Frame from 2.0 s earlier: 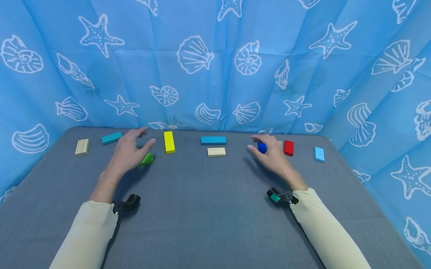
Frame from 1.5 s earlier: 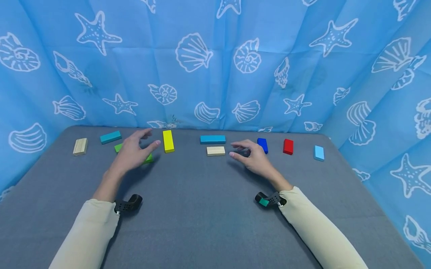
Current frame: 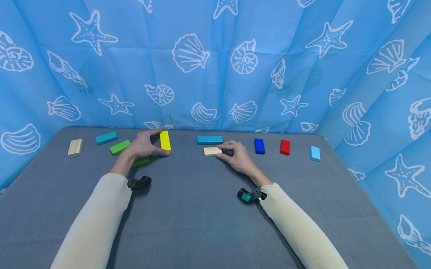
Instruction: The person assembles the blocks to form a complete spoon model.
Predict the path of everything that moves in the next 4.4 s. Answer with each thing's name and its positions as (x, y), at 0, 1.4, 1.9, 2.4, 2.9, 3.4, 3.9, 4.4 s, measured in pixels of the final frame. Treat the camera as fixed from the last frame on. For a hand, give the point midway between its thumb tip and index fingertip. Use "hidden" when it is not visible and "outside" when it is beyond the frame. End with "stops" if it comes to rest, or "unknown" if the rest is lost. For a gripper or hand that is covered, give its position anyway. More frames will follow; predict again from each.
long yellow block: (165, 141) (208, 177) (209, 180) stops
left hand: (170, 141) (213, 175) (214, 179) (214, 179) (214, 180) (213, 176) stops

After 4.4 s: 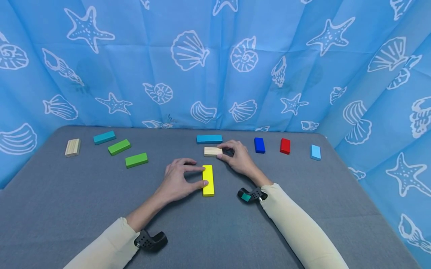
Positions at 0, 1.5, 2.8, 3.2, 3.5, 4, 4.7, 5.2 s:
plain wooden block: (213, 152) (207, 161) stops
right hand: (222, 152) (216, 162) (217, 162) (217, 162) (217, 162) (217, 162) (218, 160) (220, 158)

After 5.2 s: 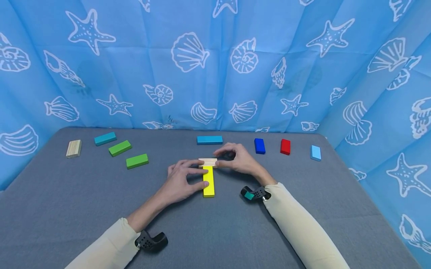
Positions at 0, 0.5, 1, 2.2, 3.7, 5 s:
right hand: (220, 159) (229, 150) (250, 150) (289, 150) (322, 146) (318, 152)

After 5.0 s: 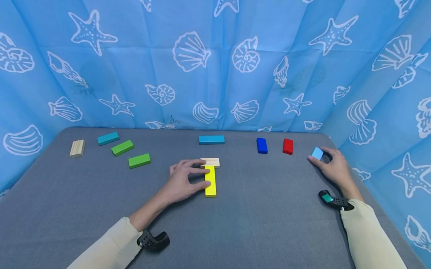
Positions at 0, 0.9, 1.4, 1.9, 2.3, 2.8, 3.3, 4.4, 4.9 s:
light blue block: (317, 154) (316, 154) (312, 149) (294, 146) (280, 149) (263, 157) (247, 170) (213, 203) (212, 205)
right hand: (321, 152) (321, 154) (316, 149) (298, 147) (284, 149) (267, 158) (250, 171) (216, 202) (214, 205)

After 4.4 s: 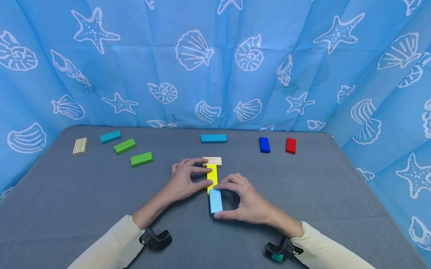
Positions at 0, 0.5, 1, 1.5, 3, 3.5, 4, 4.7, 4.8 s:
right hand: (218, 201) (216, 204) (215, 206) (215, 206) (262, 156) (286, 146) (298, 144) (295, 147) (296, 148)

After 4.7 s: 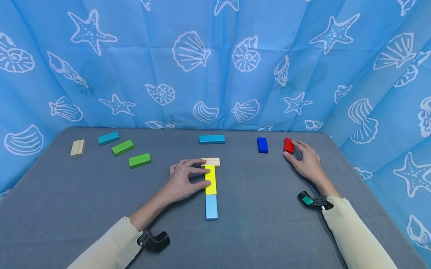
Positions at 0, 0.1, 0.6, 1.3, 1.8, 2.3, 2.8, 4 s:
red block: (288, 146) (288, 146) (289, 149) (289, 150) (287, 149) (266, 150) (247, 161) (224, 205)
right hand: (293, 147) (294, 148) (294, 148) (294, 149) (293, 148) (270, 151) (250, 162) (226, 204)

